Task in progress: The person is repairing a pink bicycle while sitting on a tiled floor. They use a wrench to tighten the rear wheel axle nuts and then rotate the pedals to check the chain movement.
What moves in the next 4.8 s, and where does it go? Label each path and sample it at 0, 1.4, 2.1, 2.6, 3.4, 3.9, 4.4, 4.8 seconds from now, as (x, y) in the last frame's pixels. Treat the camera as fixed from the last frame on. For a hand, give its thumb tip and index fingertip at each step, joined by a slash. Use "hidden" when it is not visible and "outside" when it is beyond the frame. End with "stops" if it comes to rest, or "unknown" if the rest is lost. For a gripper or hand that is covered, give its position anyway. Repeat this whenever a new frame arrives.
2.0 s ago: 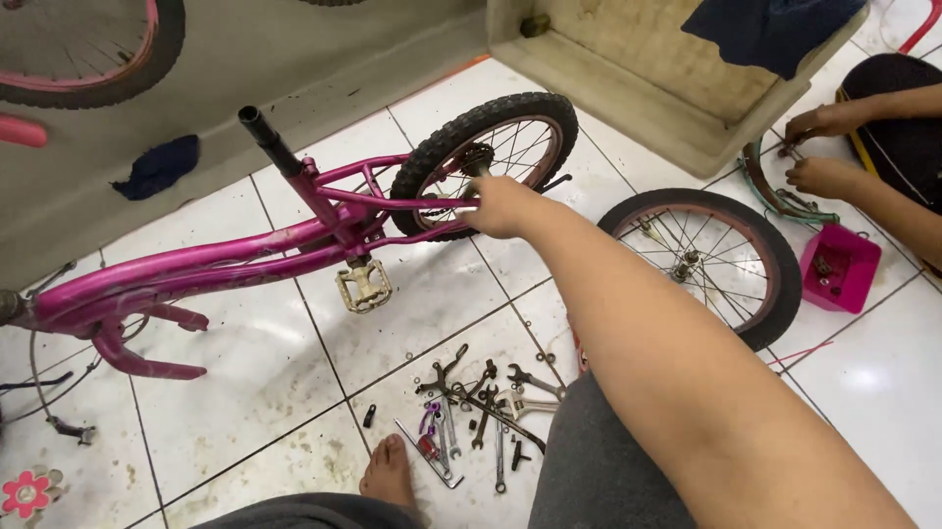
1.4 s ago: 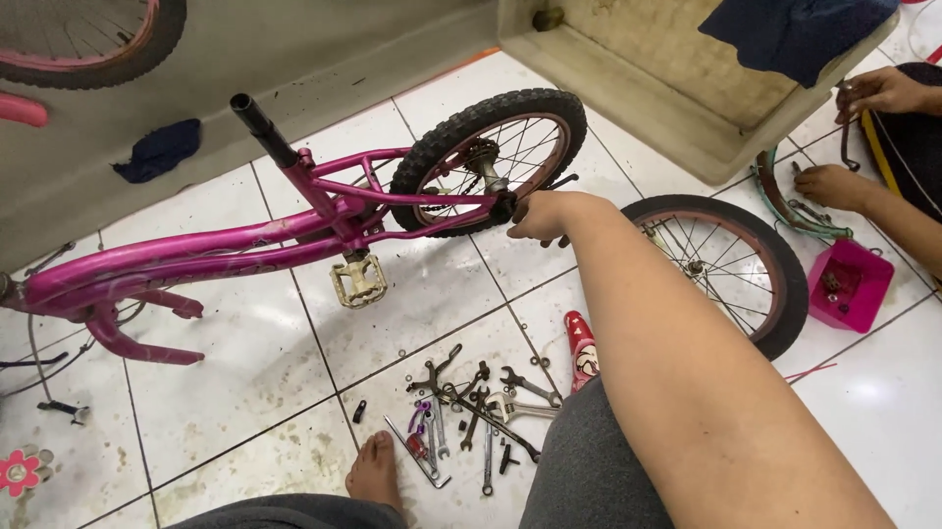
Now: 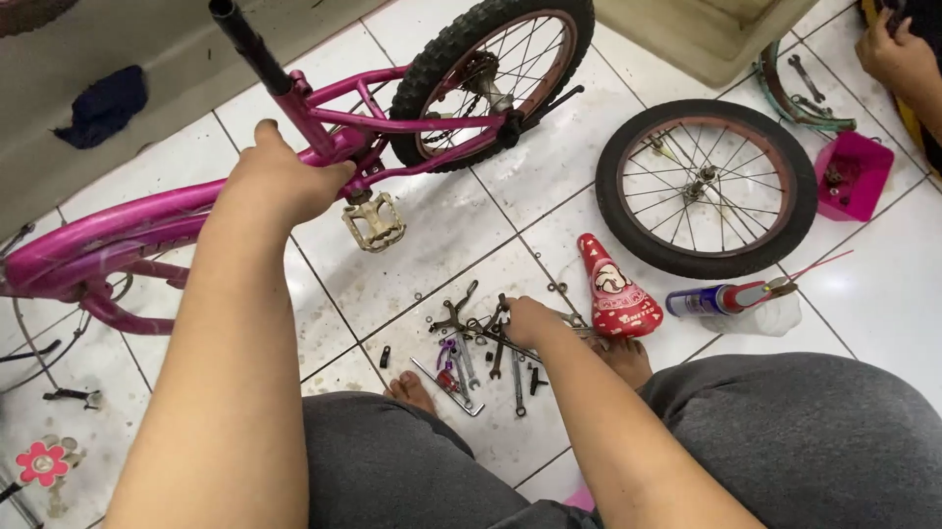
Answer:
pink bicycle: (327, 169) (327, 152) (339, 145) (331, 143) (327, 137) (332, 147) (346, 153) (336, 160)
long offset ring wrench: (515, 347) (570, 146) (596, 105) (576, 123) (582, 109) (581, 101) (596, 102) (589, 100)
left hand: (348, 169)/(269, 136) (270, 31)/(266, 49) (271, 43)/(269, 55) (269, 40)/(271, 51) (271, 32)/(273, 46) (279, 31)/(281, 57) (276, 23)/(290, 63) (265, 36)/(278, 71)
right hand: (503, 324)/(506, 305) (549, 156)/(549, 156) (548, 143)/(545, 145) (558, 151)/(539, 151) (535, 144)/(545, 147) (528, 139)/(556, 139) (534, 143)/(565, 148) (534, 136)/(565, 140)

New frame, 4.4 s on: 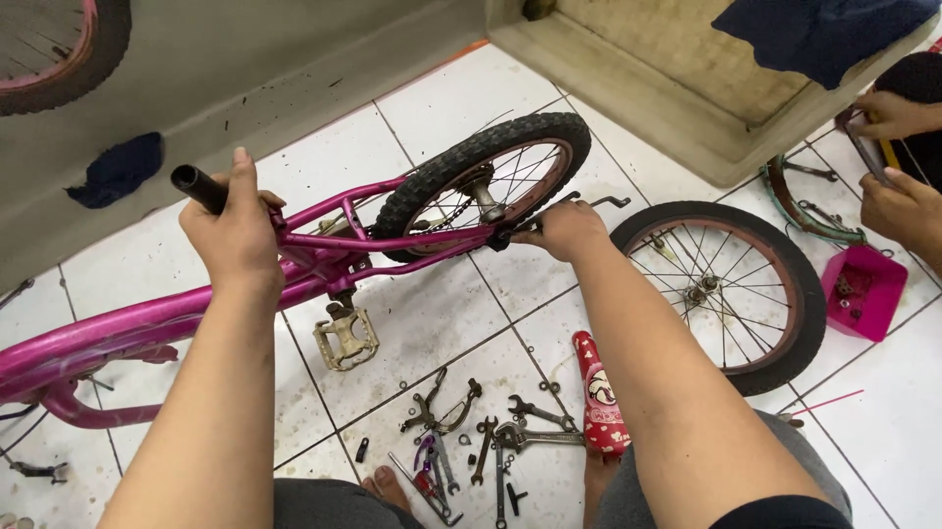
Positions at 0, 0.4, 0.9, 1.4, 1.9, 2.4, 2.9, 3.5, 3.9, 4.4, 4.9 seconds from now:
long offset ring wrench: (571, 210) (562, 210) (544, 186) (462, 261) (450, 266) (438, 280) (452, 280) (458, 304) (484, 350) stops
right hand: (512, 238)/(545, 239) (511, 233)/(545, 232) (527, 215)/(534, 217) (486, 262)/(483, 260) (477, 265)/(476, 262) (454, 320)/(449, 304) (472, 294)/(500, 287) (475, 273)/(482, 278) (504, 311)/(510, 317) (498, 232)/(505, 236) (498, 240)/(504, 233)

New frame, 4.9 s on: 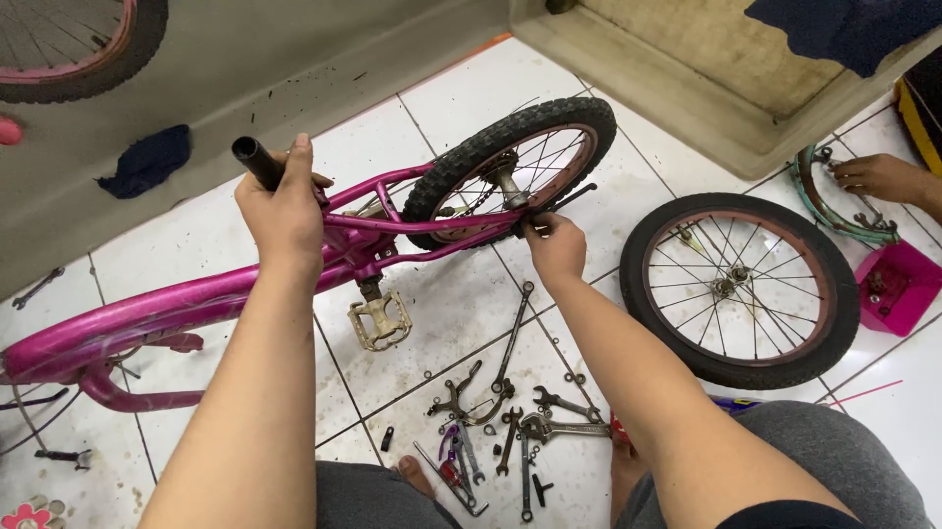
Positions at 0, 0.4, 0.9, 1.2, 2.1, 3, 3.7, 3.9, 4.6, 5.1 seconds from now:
right hand: (530, 229)/(535, 222) (531, 221)/(533, 224) (525, 226)/(539, 219) (526, 226)/(528, 229) (547, 213)/(539, 229) (526, 229)/(537, 227) (524, 228)/(536, 227) (523, 226)/(538, 223) (534, 210)/(539, 217) (550, 213)/(550, 212)

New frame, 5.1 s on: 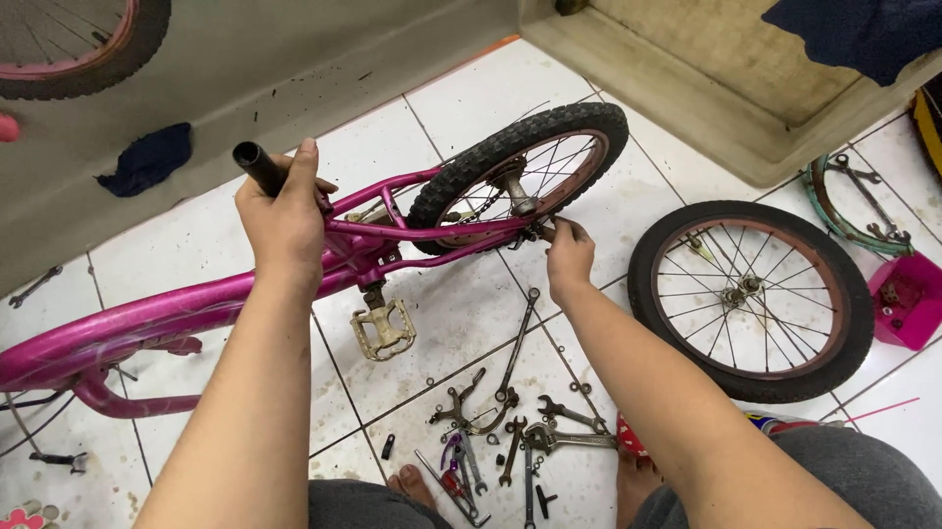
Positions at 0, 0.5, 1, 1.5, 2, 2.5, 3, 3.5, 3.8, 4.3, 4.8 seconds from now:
right hand: (556, 220)/(555, 220) (570, 216)/(551, 217) (569, 216)/(561, 219) (560, 210)/(556, 215) (574, 215)/(548, 218) (533, 230)/(538, 224) (541, 234)/(529, 223) (552, 227)/(552, 222) (558, 227)/(554, 215) (554, 218)/(553, 225) (558, 213)/(550, 219)

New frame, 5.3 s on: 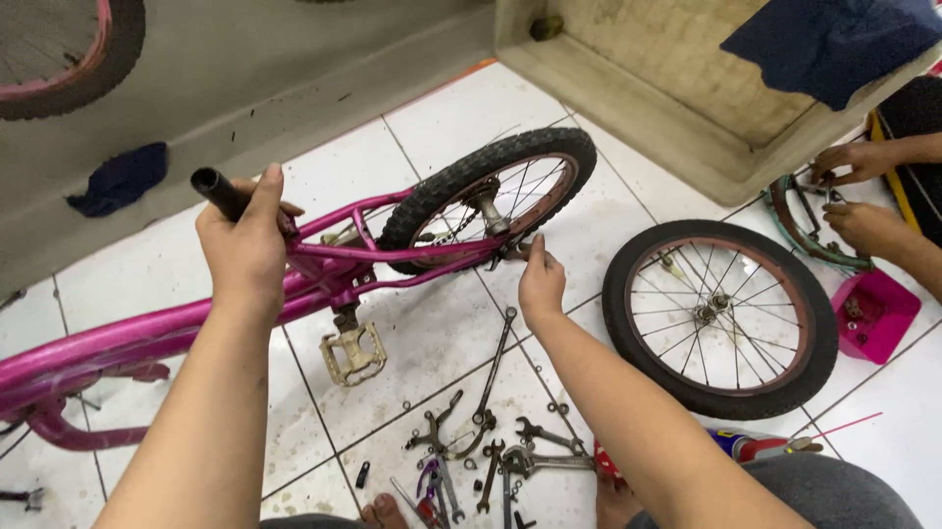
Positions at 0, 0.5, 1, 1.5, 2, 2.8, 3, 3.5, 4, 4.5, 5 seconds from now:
long metal axle nut: (521, 251) (534, 246) (525, 254) (529, 256) (531, 252) (518, 250) (514, 252) (525, 256) (513, 254) (517, 341) hidden
right hand: (541, 233)/(527, 248) (549, 230)/(537, 247) (549, 233)/(511, 257) (549, 238)/(526, 254) (553, 239)/(522, 252) (521, 251)/(520, 248) (513, 256)/(513, 253) (541, 246)/(535, 241) (514, 262)/(512, 258) (523, 357)/(519, 352) (502, 290)/(519, 246)

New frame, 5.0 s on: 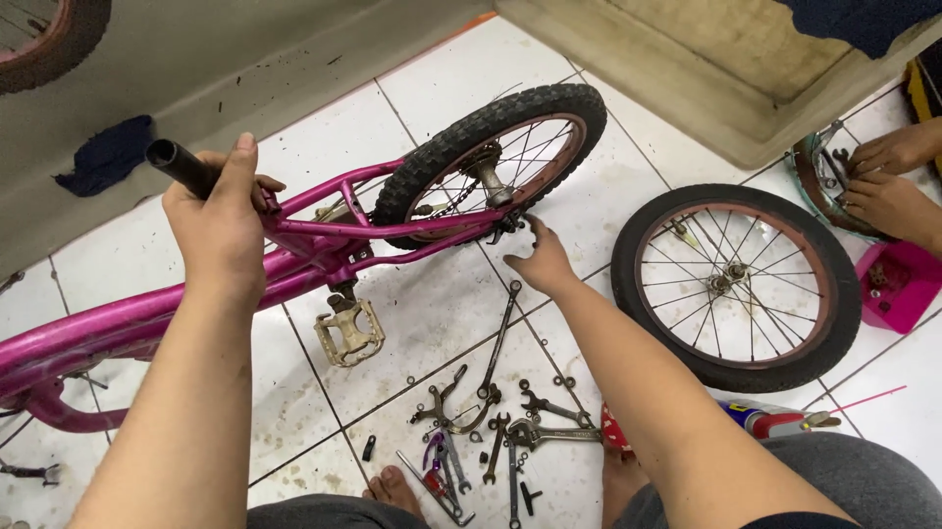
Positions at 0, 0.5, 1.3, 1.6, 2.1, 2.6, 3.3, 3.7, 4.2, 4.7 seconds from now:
pink bicycle: (305, 264) (300, 265) (310, 252) (304, 252) (349, 295) (360, 344) (353, 337) (353, 326) (361, 328) (352, 329)
black kickstand: (506, 225) (516, 247) (521, 326) stops
left hand: (242, 145)/(245, 175) (244, 141)/(250, 171) (238, 134)/(245, 172) (251, 163)/(266, 192) (352, 289)/(362, 308) (430, 366)/(442, 401) (414, 460)/(404, 445) (395, 408)/(421, 403) (484, 274)/(471, 247) (491, 280)/(495, 272)
right hand: (508, 261)/(526, 215) (511, 262)/(523, 259) (498, 203)/(488, 213) (507, 158)/(464, 191) (546, 205)/(525, 232) (605, 254)/(563, 267) (515, 316)/(502, 320) (477, 352)/(487, 389) (569, 229)/(581, 222) (529, 227)/(542, 233)

